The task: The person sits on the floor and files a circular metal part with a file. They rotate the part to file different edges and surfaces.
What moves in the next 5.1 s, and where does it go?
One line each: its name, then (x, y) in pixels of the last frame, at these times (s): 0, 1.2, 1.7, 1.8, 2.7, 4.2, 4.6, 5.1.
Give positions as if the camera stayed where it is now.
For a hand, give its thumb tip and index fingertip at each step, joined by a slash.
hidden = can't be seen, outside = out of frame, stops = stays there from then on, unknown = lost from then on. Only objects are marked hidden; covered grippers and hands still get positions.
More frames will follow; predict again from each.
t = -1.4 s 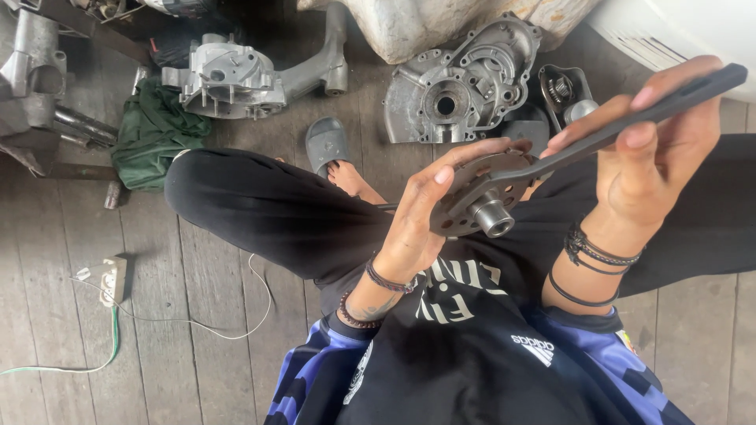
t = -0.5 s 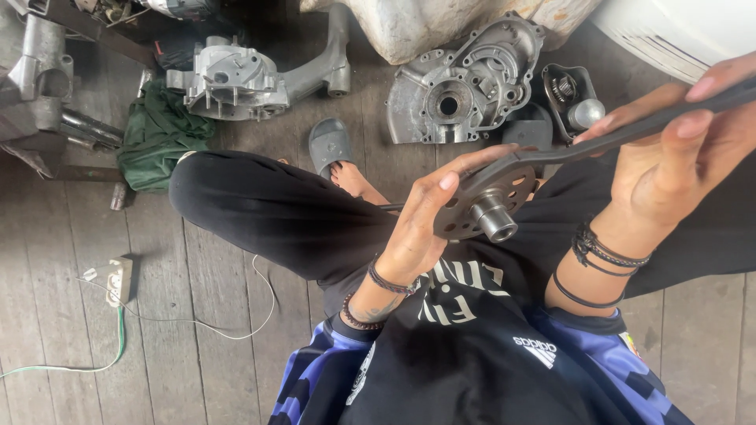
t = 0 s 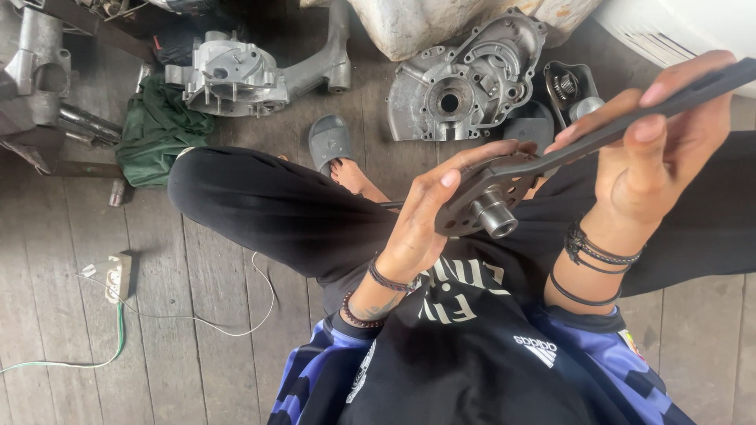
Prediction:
long bent dark metal file: (608, 133) (607, 136) (584, 144) (600, 138) (606, 132) (593, 141) (595, 143) (566, 159)
left hand: (458, 167)/(517, 143) (450, 158)/(503, 138) (448, 156)/(507, 134) (448, 155)/(505, 134) (452, 158)/(508, 137) stops
right hand: (652, 117)/(650, 99) (652, 117)/(644, 101) (610, 138)/(606, 121) (633, 126)/(631, 109) (645, 117)/(651, 97) (632, 130)/(625, 111) (636, 122)/(623, 111) (584, 148)/(592, 129)

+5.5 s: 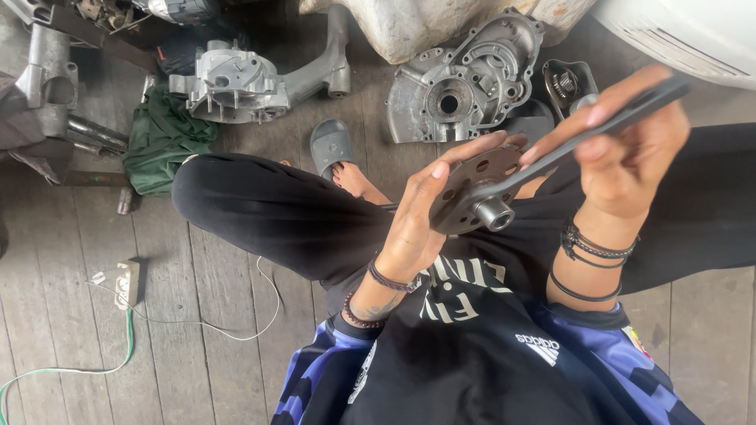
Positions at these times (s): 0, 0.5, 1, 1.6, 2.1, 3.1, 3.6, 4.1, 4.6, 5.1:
perforated metal disc with shaft: (481, 196) (479, 194) (442, 179) (424, 163) (426, 164) (443, 168) stops
long bent dark metal file: (565, 150) (607, 132) (615, 108) (609, 144) (505, 229) (489, 226) (478, 244) (493, 230) (484, 234) (481, 237)
left hand: (447, 159)/(503, 136) (442, 159)/(496, 135) (385, 157)/(436, 121) (365, 150)/(402, 110) (371, 155)/(413, 109) (398, 164)/(441, 124) (398, 166)/(444, 125) (406, 168)/(456, 128) (398, 167)/(446, 128) (401, 165)/(449, 129)
right hand: (583, 135)/(588, 117) (652, 108)/(649, 98) (680, 71)/(689, 60) (643, 129)/(671, 126) (534, 241)/(541, 227) (507, 241)/(507, 230) (495, 258)/(488, 242) (513, 245)/(507, 231) (503, 247)/(498, 234) (500, 248)/(494, 237)

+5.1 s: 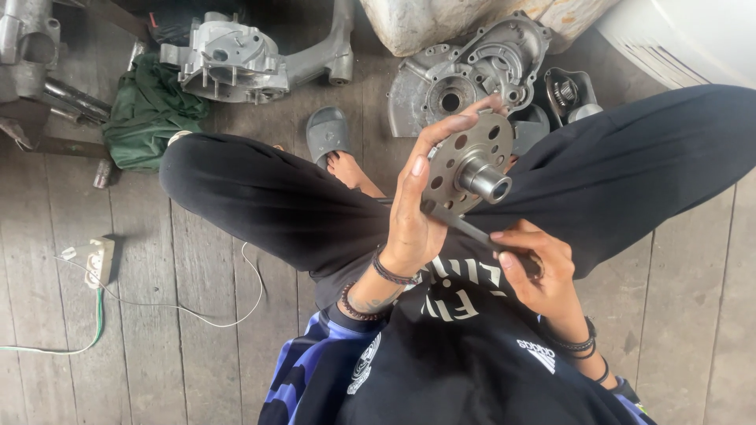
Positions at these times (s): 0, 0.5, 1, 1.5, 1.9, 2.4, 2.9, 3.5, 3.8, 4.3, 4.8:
perforated metal disc with shaft: (469, 169) (475, 171) (468, 170) (467, 171) (469, 170) (472, 169) (469, 170) (469, 172) (471, 173) (475, 178) (483, 175)
long bent dark metal file: (484, 238) (484, 242) (493, 231) (497, 227) (489, 235) (489, 238) (491, 228) (496, 228) (524, 204) (529, 200) (534, 201)
left hand: (424, 157)/(475, 125) (430, 162)/(478, 129) (425, 160)/(473, 126) (422, 159)/(473, 126) (424, 160)/(475, 127) (428, 161)/(480, 125) (422, 164)/(476, 127) (423, 164)/(479, 129) (435, 170)/(478, 130) stops
right hand: (503, 251)/(497, 239) (503, 255)/(498, 241) (509, 245)/(505, 234) (512, 241)/(509, 229) (504, 247)/(500, 236) (499, 249)/(496, 235) (507, 248)/(505, 235) (512, 241)/(510, 229) (545, 204)/(534, 200) (528, 201)/(548, 203) (523, 206)/(542, 199)

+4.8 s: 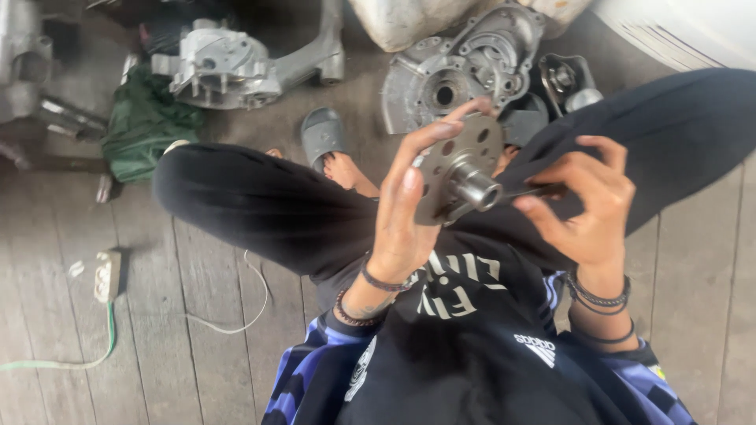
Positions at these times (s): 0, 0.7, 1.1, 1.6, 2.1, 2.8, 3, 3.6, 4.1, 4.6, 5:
perforated metal disc with shaft: (462, 174) (460, 180) (463, 190) (465, 197) (481, 198) (458, 191) (455, 188) (451, 186) (463, 187) (499, 208) (504, 214)
long bent dark metal file: (526, 192) (562, 195) (589, 223) (562, 179) (553, 162) (630, 170) (627, 170) (597, 171) (621, 100) (639, 145) (647, 153)
left hand: (413, 170)/(461, 131) (390, 173)/(436, 141) (401, 188)/(436, 159) (412, 204)/(445, 178) (441, 222)/(476, 196) (405, 196)/(441, 141) (394, 185)/(441, 132) (397, 179)/(446, 116) (399, 177)/(451, 105) (440, 204)/(496, 114) (448, 210)/(528, 140)
right hand: (515, 198)/(534, 189) (563, 202)/(586, 177) (593, 230)/(587, 212) (532, 181)/(517, 185) (497, 183)/(506, 176) (624, 170)/(547, 174) (626, 178)/(555, 188) (551, 181)/(529, 182) (549, 143)/(552, 139) (585, 170)/(598, 143) (577, 168)/(590, 154)

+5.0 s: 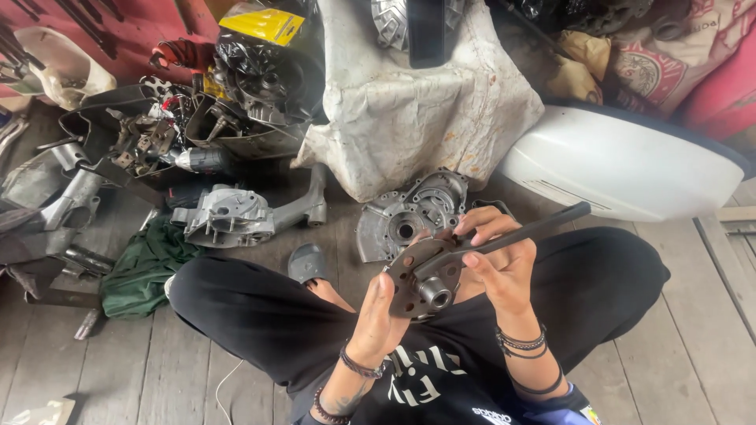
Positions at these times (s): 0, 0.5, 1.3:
long bent dark metal file: (502, 241) (494, 250) (489, 253)
left hand: (386, 273)/(436, 239) (386, 282)/(442, 253) (388, 285)/(442, 254)
right hand: (467, 252)/(475, 245) (459, 266)/(464, 257) (454, 269)/(458, 261)

